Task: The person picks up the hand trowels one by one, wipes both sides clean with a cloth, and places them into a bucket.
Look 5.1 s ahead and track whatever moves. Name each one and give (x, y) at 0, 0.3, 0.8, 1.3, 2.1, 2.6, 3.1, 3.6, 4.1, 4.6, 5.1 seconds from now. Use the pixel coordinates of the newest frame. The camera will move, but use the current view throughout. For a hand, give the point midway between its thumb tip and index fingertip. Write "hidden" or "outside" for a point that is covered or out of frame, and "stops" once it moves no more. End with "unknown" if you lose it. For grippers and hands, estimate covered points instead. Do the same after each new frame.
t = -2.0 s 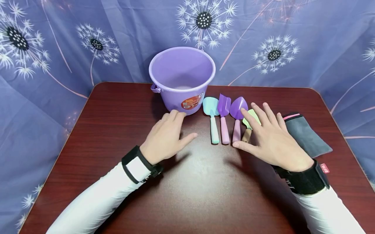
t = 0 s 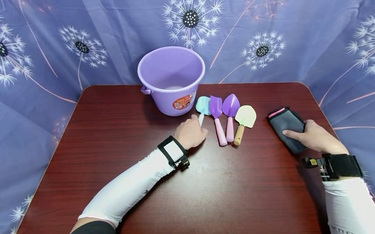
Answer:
light blue hand trowel: (202, 116) (201, 116) (199, 114) (197, 117) (194, 115) (181, 93) (176, 86) (177, 87) (185, 103) (189, 103) (188, 98)
folded gray and pink cloth: (289, 129) (287, 129) (284, 123) (289, 113) (284, 98) (273, 85) (254, 79) (229, 88) (214, 102) (225, 89) (226, 86)
left hand: (201, 127) (200, 126) (198, 124) (194, 129) (186, 132) (173, 112) (163, 106) (164, 106) (173, 116) (172, 118) (175, 116)
right hand: (296, 132) (291, 130) (288, 125) (290, 117) (282, 102) (273, 86) (260, 85) (243, 88) (229, 98) (241, 88) (241, 88)

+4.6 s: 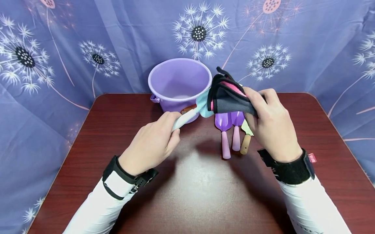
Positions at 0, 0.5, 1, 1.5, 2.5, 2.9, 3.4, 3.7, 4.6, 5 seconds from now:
light blue hand trowel: (196, 110) (196, 106) (194, 110) (191, 110) (194, 105) (193, 103) (192, 104) (191, 102) (192, 101) (193, 105)
folded gray and pink cloth: (231, 98) (232, 95) (220, 105) (218, 111) (233, 97) (236, 93) (225, 106) (220, 110) (222, 113) (231, 103)
right hand: (246, 97) (247, 97) (234, 106) (230, 110) (249, 96) (250, 95) (235, 104) (231, 108) (233, 109) (243, 103)

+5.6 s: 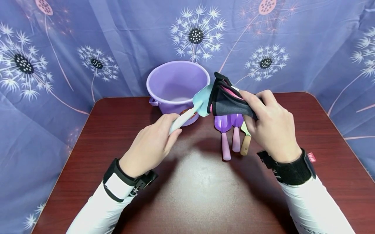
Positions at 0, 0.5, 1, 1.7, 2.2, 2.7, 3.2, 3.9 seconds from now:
light blue hand trowel: (195, 109) (196, 112) (194, 115) (195, 117) (197, 114) (196, 111) (194, 107) (191, 105)
folded gray and pink cloth: (232, 101) (228, 103) (221, 110) (221, 113) (230, 103) (235, 97) (238, 94) (232, 100)
right hand: (245, 100) (242, 103) (233, 107) (232, 108) (241, 102) (249, 95) (252, 94) (244, 98)

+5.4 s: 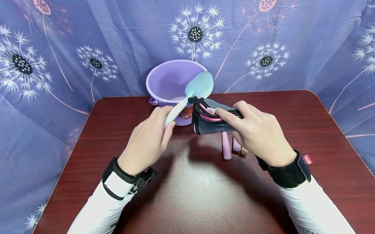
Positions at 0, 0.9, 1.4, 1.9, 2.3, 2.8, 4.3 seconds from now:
light blue hand trowel: (186, 101) (182, 99) (190, 108) stops
folded gray and pink cloth: (216, 118) (215, 126) (223, 115) (235, 103) (240, 97) (236, 98) (234, 104)
left hand: (175, 117) (171, 118) (175, 122) (177, 125) (175, 126) (175, 128) (172, 128)
right hand: (228, 116) (226, 119) (238, 109) (250, 97) (255, 93) (250, 96) (246, 99)

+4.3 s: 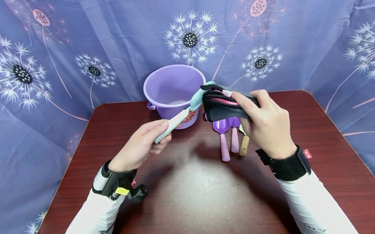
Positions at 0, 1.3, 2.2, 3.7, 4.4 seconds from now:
folded gray and pink cloth: (228, 106) (221, 109) (213, 117) (230, 100) (221, 110)
right hand: (240, 101) (231, 105) (223, 112) (244, 98) (231, 105)

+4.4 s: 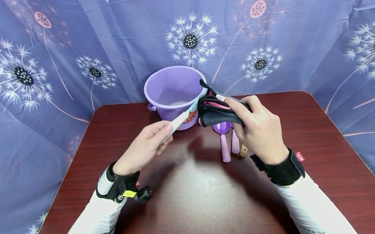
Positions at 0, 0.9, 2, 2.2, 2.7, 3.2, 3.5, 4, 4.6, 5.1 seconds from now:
light blue hand trowel: (188, 112) (188, 113) (188, 111) (186, 110) (181, 101) (168, 79) (160, 70) (164, 81) (169, 93) (171, 99)
folded gray and pink cloth: (221, 111) (228, 105) (226, 106) (221, 111) (215, 119) (220, 128) (222, 129) (224, 130) stops
left hand: (175, 132) (177, 132) (173, 131) (170, 132) (166, 124) (159, 97) (154, 79) (159, 83) (166, 91) (168, 98)
right hand: (232, 106) (239, 101) (235, 104) (230, 107) (225, 116) (227, 125) (232, 125) (234, 127) (238, 127) (239, 127)

